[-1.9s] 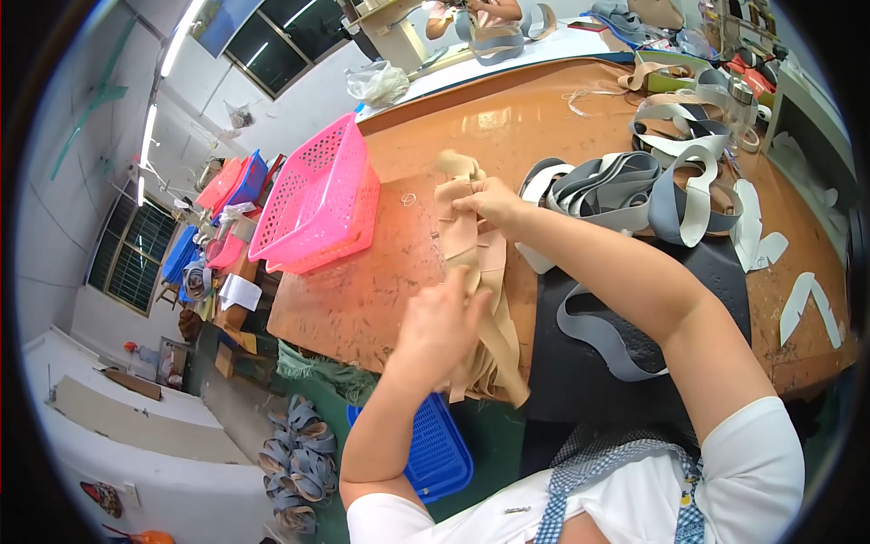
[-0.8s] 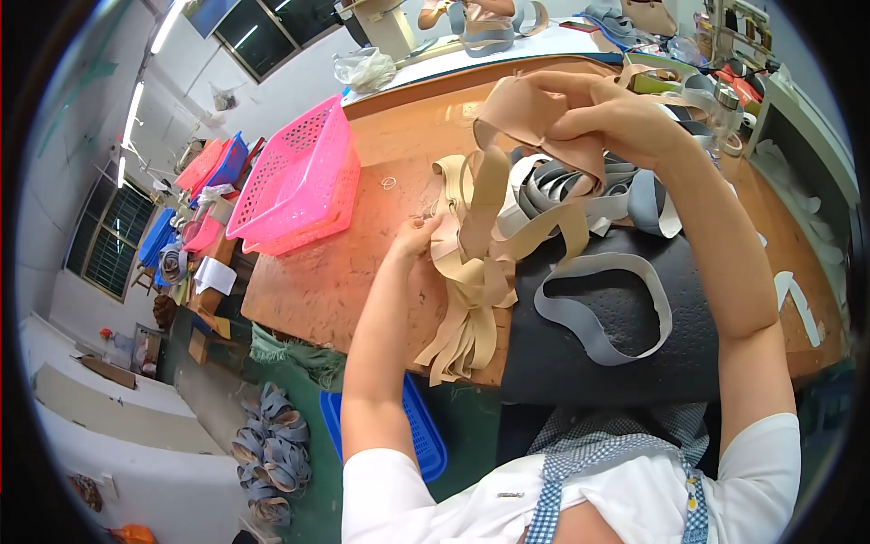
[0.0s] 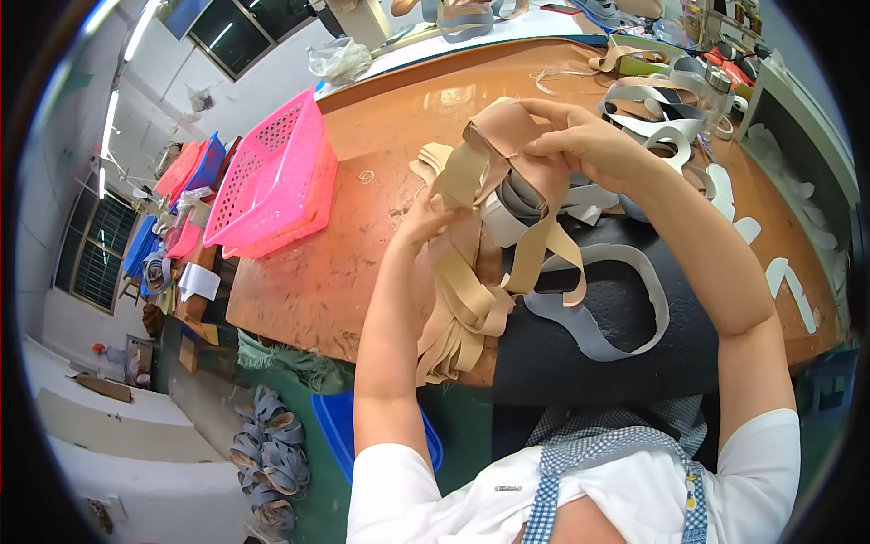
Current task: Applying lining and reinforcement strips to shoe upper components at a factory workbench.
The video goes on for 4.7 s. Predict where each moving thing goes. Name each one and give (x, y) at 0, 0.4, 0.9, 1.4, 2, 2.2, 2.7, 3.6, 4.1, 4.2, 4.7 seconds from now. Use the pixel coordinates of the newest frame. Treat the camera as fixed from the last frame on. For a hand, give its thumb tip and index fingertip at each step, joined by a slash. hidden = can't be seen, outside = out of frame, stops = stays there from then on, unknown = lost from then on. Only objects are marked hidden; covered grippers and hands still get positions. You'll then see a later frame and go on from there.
bundle of beige lining strips: (459, 279) (438, 231) (386, 222) (410, 246) stops
beige lining strip: (519, 136) (770, 126) (546, 331) (516, 349) (605, 300) (646, 306) (671, 310) (689, 370) (696, 373) (672, 354) (610, 308)
beige lining strip: hidden hidden hidden hidden (474, 321) (325, 239) (368, 285) stops
blue-grey shoe upper loop: (598, 302) (598, 302) (598, 302) (598, 302) (598, 302) (598, 302) (598, 302) (598, 302) (606, 299) (606, 303) (560, 338)
left hand: (465, 214)/(452, 189) (364, 184)/(364, 185) (357, 261)/(360, 263) (487, 341)/(477, 325) (401, 280)/(395, 276) (327, 255)/(324, 245) (661, 314)/(660, 316) (649, 365)/(655, 347) (631, 334)/(626, 326) (611, 322)/(610, 311) (570, 373)/(562, 359)
right hand: (530, 148)/(511, 112) (766, 77)/(727, 40) (572, 318)/(521, 298) (513, 327)/(503, 321) (610, 290)/(604, 295) (660, 290)/(647, 291) (707, 276)/(707, 264) (707, 394)/(690, 370) (696, 391)/(685, 374) (675, 369)/(661, 355) (585, 337)/(564, 316)

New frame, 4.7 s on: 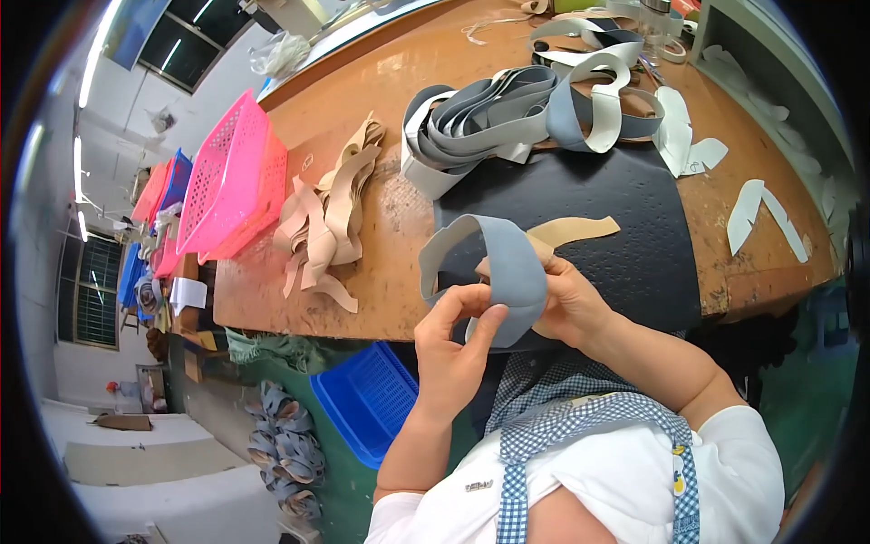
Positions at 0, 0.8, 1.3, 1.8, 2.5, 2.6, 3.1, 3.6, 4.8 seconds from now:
beige lining strip: (546, 241) (522, 247) (528, 268) (523, 271) (519, 265) (521, 258) (535, 251) (529, 239) (454, 273)
blue-grey shoe upper loop: (487, 276) (563, 266) (527, 257) (527, 250) (526, 247) (529, 246) (517, 249) (514, 241) (487, 255)
left hand: (504, 312)/(494, 298) (514, 303)/(525, 286) (511, 313)/(503, 301) (510, 297)/(505, 274) (506, 298)/(503, 286) (505, 300)/(499, 291) (520, 310)/(512, 301) (519, 293)/(512, 285) (509, 291)/(508, 278)
right hand: (521, 274)/(499, 255) (542, 253)/(519, 245) (540, 287)/(520, 271) (545, 284)/(531, 273) (540, 295)/(530, 278) (545, 287)/(549, 252) (546, 272)/(543, 253) (532, 260)/(529, 241) (515, 264)/(512, 244)

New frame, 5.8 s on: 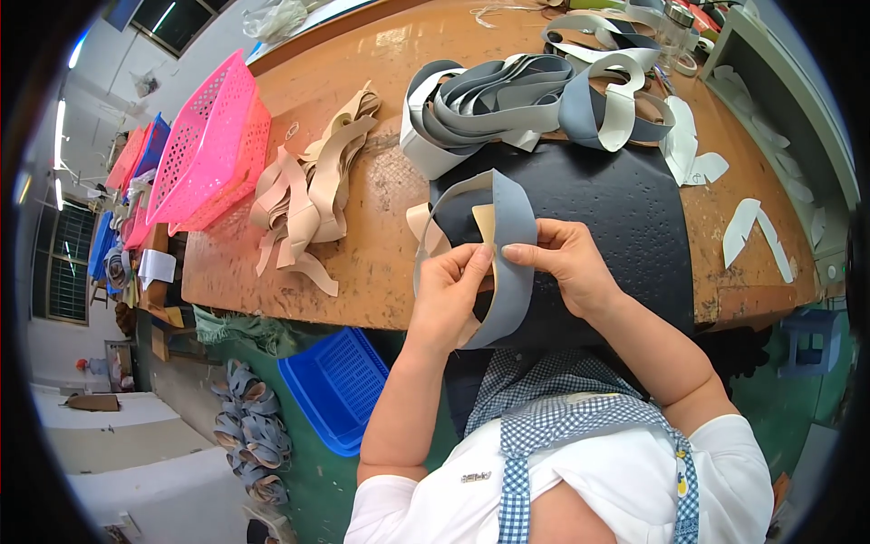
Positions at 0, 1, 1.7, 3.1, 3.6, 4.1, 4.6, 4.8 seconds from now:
beige lining strip: (455, 252) (428, 266) (427, 270) (422, 273) (419, 274) (421, 276) (416, 271) (416, 268)
blue-grey shoe upper loop: (483, 256) (474, 253) (471, 260) (468, 254) (469, 258) (471, 259) (464, 257) (460, 253)
left hand: (494, 249)/(507, 254) (493, 276)/(483, 259) (498, 294)/(494, 298) (498, 289)/(484, 279) (488, 293)/(479, 280) (494, 291)/(490, 271) (490, 271)/(489, 270) (487, 266)/(484, 268)
right hand: (511, 253)/(505, 237) (513, 251)/(499, 243) (494, 273)/(491, 254) (515, 231)/(506, 225) (518, 228)/(509, 221) (516, 234)/(510, 227) (495, 251)/(506, 222) (489, 233)/(498, 209)

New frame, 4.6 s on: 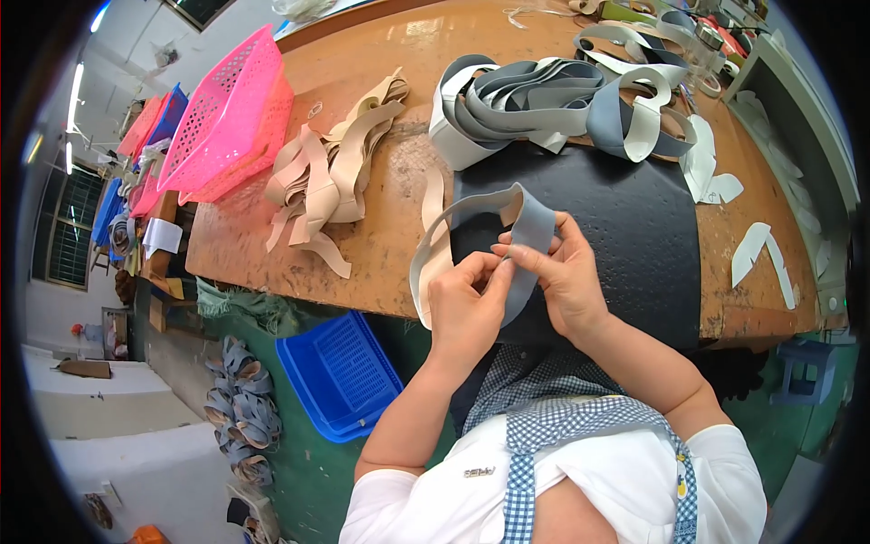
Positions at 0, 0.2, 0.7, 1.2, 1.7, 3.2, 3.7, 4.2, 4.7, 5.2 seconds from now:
beige lining strip: (436, 261) (437, 258) (454, 235) (596, 228) (592, 237) (566, 250) (572, 249) stops
blue-grey shoe upper loop: (485, 252) (482, 247) (491, 226) (545, 216) (546, 230) (517, 245) (521, 240) (525, 244) (519, 250) (524, 256)
left hand: (510, 268)/(508, 267) (508, 262)/(503, 264) (495, 281)/(497, 272) (497, 261)/(499, 243) (520, 268)/(515, 259) (517, 291)/(514, 282) (508, 286)/(503, 272) (503, 284)/(501, 268) (498, 273)/(494, 265) (504, 279)/(500, 273)
right hand: (518, 248)/(529, 221) (514, 229)/(522, 207) (577, 203)/(582, 168) (565, 298)/(573, 273) (570, 312)/(583, 289) (548, 320)/(560, 308) (552, 310)/(568, 307) (551, 302)/(558, 302) (545, 305)/(551, 302) (538, 301)/(538, 292)

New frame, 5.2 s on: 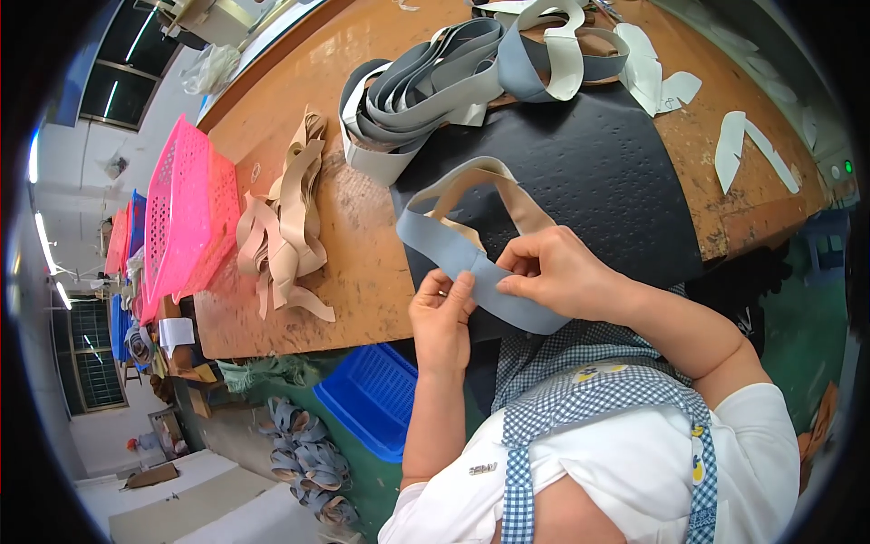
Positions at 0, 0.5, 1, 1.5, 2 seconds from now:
beige lining strip: (527, 215) (529, 220) (525, 212) (528, 215) (454, 278)
blue-grey shoe upper loop: (478, 246) (484, 254) (497, 257) (499, 257) (467, 211)
left hand: (467, 276)/(463, 271) (462, 275)/(462, 272) (480, 286)/(473, 281) (465, 268)/(454, 257) (530, 257)/(531, 222)
right hand: (507, 287)/(506, 277) (506, 293)/(505, 281) (508, 284)/(518, 280) (512, 288)/(523, 285) (577, 293)/(571, 292)

